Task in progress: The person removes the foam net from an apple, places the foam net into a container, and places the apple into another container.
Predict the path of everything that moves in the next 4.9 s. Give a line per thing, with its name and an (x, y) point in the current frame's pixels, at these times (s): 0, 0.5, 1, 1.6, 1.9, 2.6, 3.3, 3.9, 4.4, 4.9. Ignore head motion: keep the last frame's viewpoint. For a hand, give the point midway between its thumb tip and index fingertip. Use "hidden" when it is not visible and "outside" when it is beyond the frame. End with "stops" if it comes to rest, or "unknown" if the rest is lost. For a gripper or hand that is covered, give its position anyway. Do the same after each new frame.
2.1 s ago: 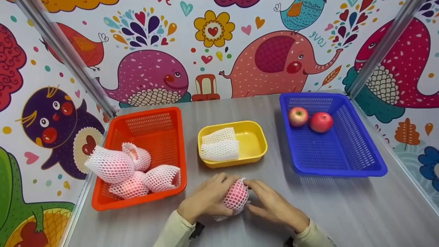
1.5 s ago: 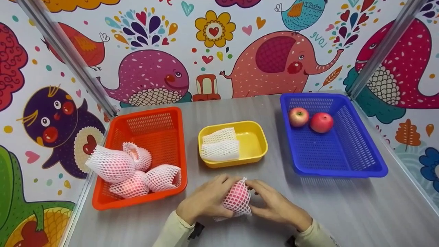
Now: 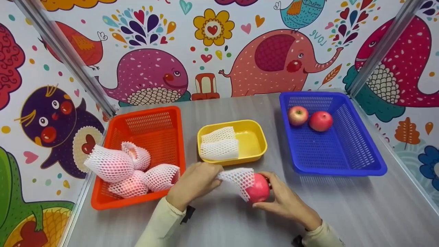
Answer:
red apple: (256, 188) (256, 190) (255, 192) (256, 191) (255, 191) (254, 190) (298, 148) (330, 124) (328, 138) (326, 136)
white foam net: (237, 180) (245, 141) (246, 145) (242, 145) stops
left hand: (219, 181) (229, 145) (233, 150) (230, 148) (227, 153) (221, 181) stops
right hand: (255, 193) (257, 195) (255, 197) (257, 197) (257, 196) (256, 195) (299, 153) (329, 128) (329, 142) (327, 134)

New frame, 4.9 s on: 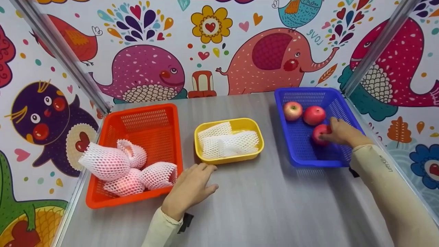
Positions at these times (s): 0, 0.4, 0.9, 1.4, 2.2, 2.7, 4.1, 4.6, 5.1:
streaked pink-red apple: (112, 164) (112, 164) (112, 164) (112, 164) (112, 164) (112, 164) (116, 168) (129, 153) (185, 160)
white foam net: (106, 162) (106, 162) (106, 162) (106, 162) (106, 162) (106, 162) (115, 168) (131, 152) (188, 160)
left hand: (217, 181) (219, 181) (220, 182) (219, 181) (178, 148) (147, 139) (117, 169) (132, 153) (187, 159)
right hand: (323, 132) (306, 134) (285, 162) (282, 165) (277, 169) (274, 173) (252, 181) stops

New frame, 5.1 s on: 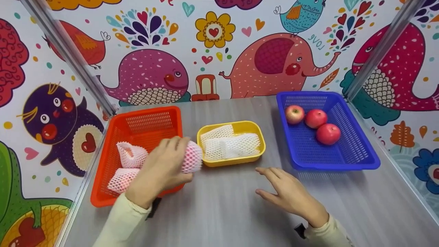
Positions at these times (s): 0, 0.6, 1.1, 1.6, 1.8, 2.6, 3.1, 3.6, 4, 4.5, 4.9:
streaked pink-red apple: (187, 157) (231, 186) (229, 190) (230, 190) (231, 189) (240, 188) (244, 190) (246, 190) (248, 188) (255, 184) (261, 183)
white foam net: (190, 157) (232, 186) (230, 190) (231, 190) (233, 189) (240, 188) (243, 190) (245, 191) (242, 189) (237, 184) (229, 161)
left hand: (190, 160) (231, 189) (231, 194) (229, 192) (231, 190) (239, 189) (243, 191) (242, 191) (233, 190) (222, 189) (211, 168)
right hand: (256, 184) (258, 185) (259, 186) (258, 186) (258, 187) (250, 191) (247, 192) (250, 192) (251, 191) (256, 188) (263, 188)

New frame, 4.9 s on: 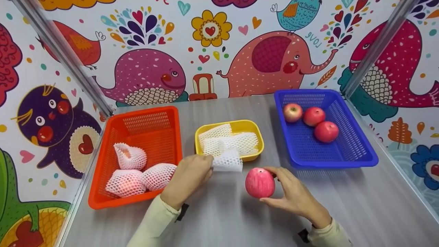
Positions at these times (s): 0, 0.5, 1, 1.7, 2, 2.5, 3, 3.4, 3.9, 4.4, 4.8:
streaked pink-red apple: (260, 183) (261, 184) (260, 185) (260, 183) (257, 184) (256, 184) (259, 180) (290, 132) (298, 115) (297, 125) (296, 128)
white foam net: (227, 161) (225, 135) (227, 133) (226, 140) (221, 146) stops
left hand: (209, 168) (211, 141) (215, 137) (213, 150) (207, 159) (204, 179) (206, 183) (206, 187) (208, 192) stops
right hand: (262, 188) (262, 189) (262, 189) (261, 189) (260, 189) (258, 190) (262, 184) (291, 137) (299, 119) (298, 129) (300, 126)

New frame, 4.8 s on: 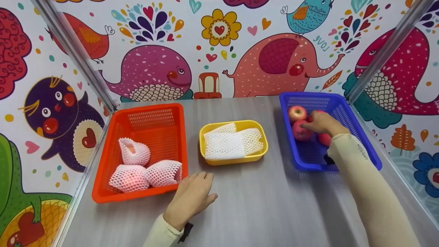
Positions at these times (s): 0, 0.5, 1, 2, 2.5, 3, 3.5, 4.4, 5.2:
pinkish-red apple: (136, 154) (136, 154) (136, 154) (136, 154) (136, 154) (136, 154) (141, 155) (142, 152) (174, 140)
white foam net: (134, 152) (134, 152) (134, 152) (134, 152) (134, 152) (134, 152) (141, 155) (143, 152) (176, 141)
left hand: (213, 193) (217, 190) (219, 188) (214, 182) (188, 162) (155, 137) (142, 157) (144, 152) (174, 143)
right hand: (305, 129) (290, 135) (275, 167) (271, 177) (269, 179) (267, 183) (266, 187) (265, 190) (262, 192)

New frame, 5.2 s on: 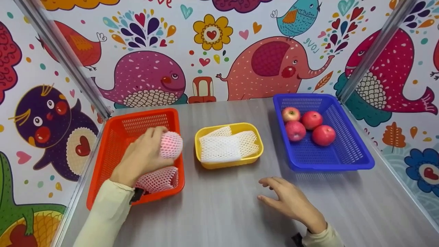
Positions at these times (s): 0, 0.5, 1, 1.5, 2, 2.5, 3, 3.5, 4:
pinkish-red apple: (169, 145) (203, 173) (221, 196) (219, 200) (219, 195) (226, 189) (236, 190) (239, 195) (243, 200)
white foam net: (171, 145) (205, 173) (223, 196) (221, 200) (221, 195) (227, 189) (237, 190) (241, 196) (245, 200)
left hand: (169, 148) (204, 175) (223, 199) (221, 203) (219, 198) (226, 193) (236, 194) (240, 198) (242, 203)
right hand: (259, 193) (260, 194) (260, 195) (259, 196) (258, 195) (255, 194) (247, 195) (248, 196) (250, 200)

